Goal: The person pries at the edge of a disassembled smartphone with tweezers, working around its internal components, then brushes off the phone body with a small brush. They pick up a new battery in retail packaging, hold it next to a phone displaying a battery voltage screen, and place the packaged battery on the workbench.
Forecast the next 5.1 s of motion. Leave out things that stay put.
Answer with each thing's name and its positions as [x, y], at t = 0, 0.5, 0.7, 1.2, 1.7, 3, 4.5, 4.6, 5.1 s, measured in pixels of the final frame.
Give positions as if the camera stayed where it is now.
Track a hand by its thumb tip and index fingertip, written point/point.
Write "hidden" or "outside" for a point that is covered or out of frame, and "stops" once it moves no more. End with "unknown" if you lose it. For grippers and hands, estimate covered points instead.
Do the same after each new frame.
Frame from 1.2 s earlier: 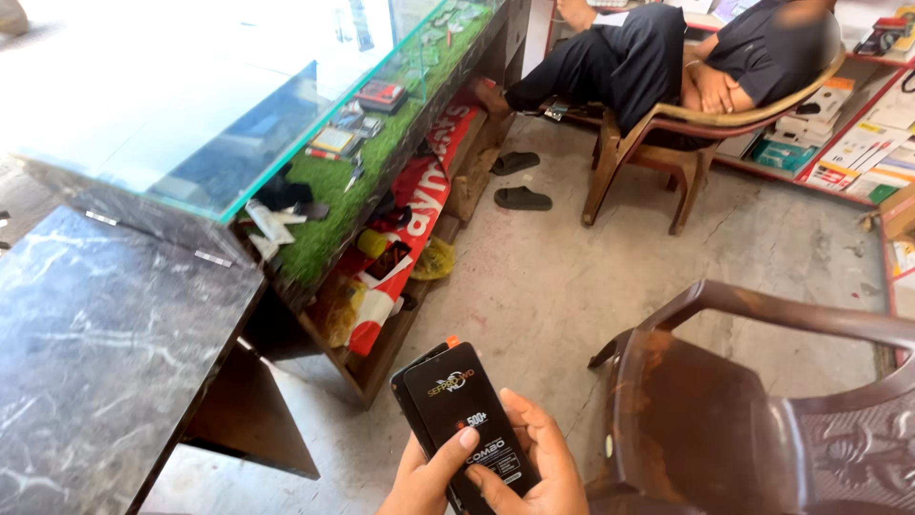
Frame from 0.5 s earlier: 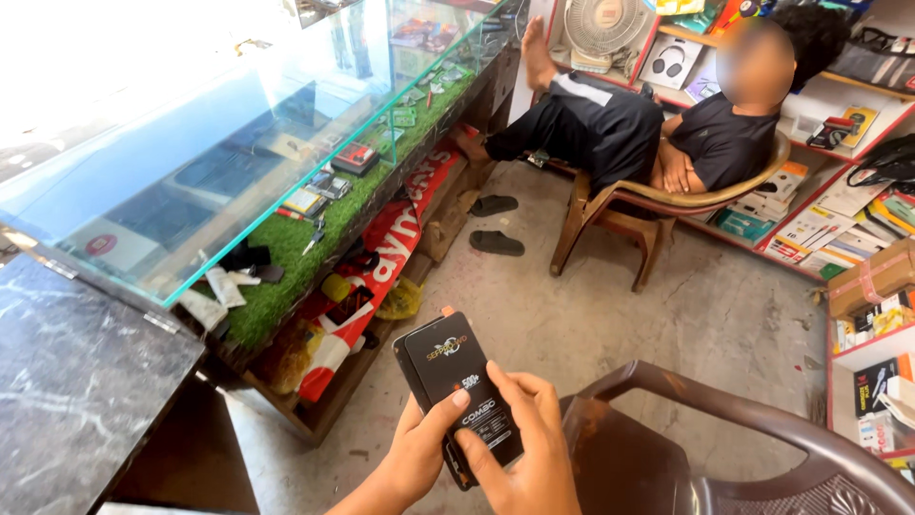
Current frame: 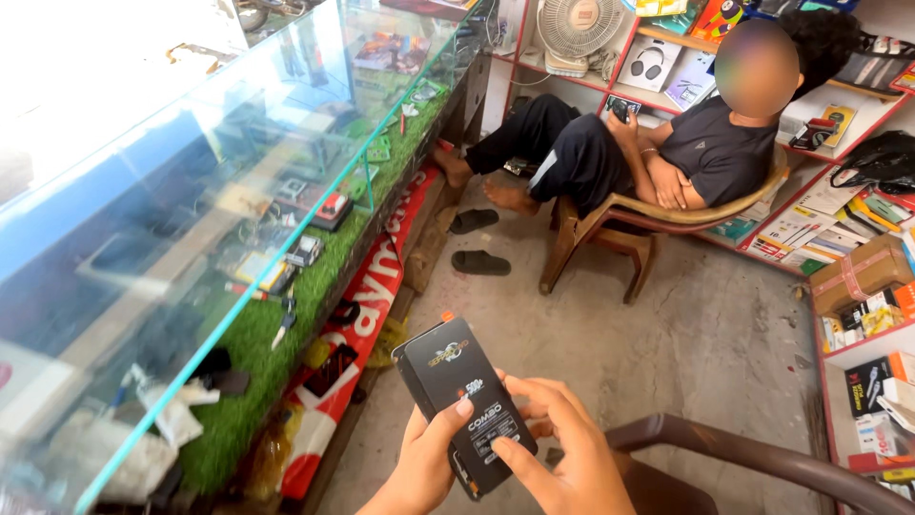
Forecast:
black replacement phone screen stack with orange tab: [463, 405] [431, 276] [434, 226] [430, 164] [401, 125] [402, 160] [453, 265] [469, 319] outside
smartphone showing a call screen: hidden hidden hidden hidden hidden hidden [401, 231] [400, 270] [409, 444]
left hand: [464, 406]/[482, 377] [431, 271]/[450, 256] [436, 221]/[452, 210] [434, 160]/[435, 149] [404, 119]/[398, 113] [413, 143]/[376, 160] [457, 252]/[405, 267] [478, 307]/[423, 326] outside
right hand: [501, 446]/[504, 381] [555, 362]/[551, 359] [550, 322]/[552, 307] [534, 189]/[530, 183] [509, 110]/[511, 110] [407, 80]/[419, 74] [437, 217]/[378, 225] [436, 251]/[379, 267] [392, 409]/[380, 463]

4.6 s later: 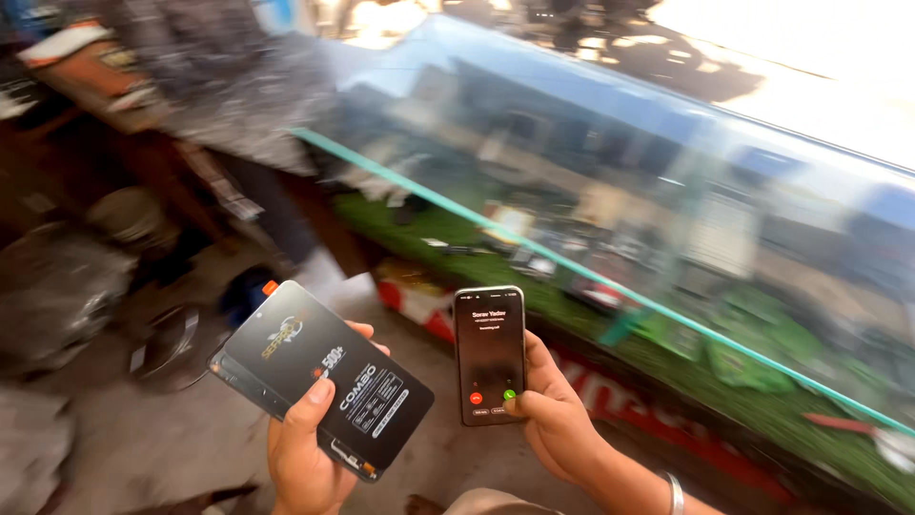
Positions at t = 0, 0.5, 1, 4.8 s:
black replacement phone screen stack with orange tab: [323, 381] [91, 393] [70, 214] [165, 90]
smartphone showing a call screen: [490, 355] [319, 345] [181, 230] hidden
left hand: [319, 387]/[341, 331] [77, 396]/[94, 348] [56, 210]/[75, 189] [161, 85]/[181, 85]
right hand: [516, 409]/[501, 332] [342, 328]/[322, 322] [216, 191]/[179, 224] unknown

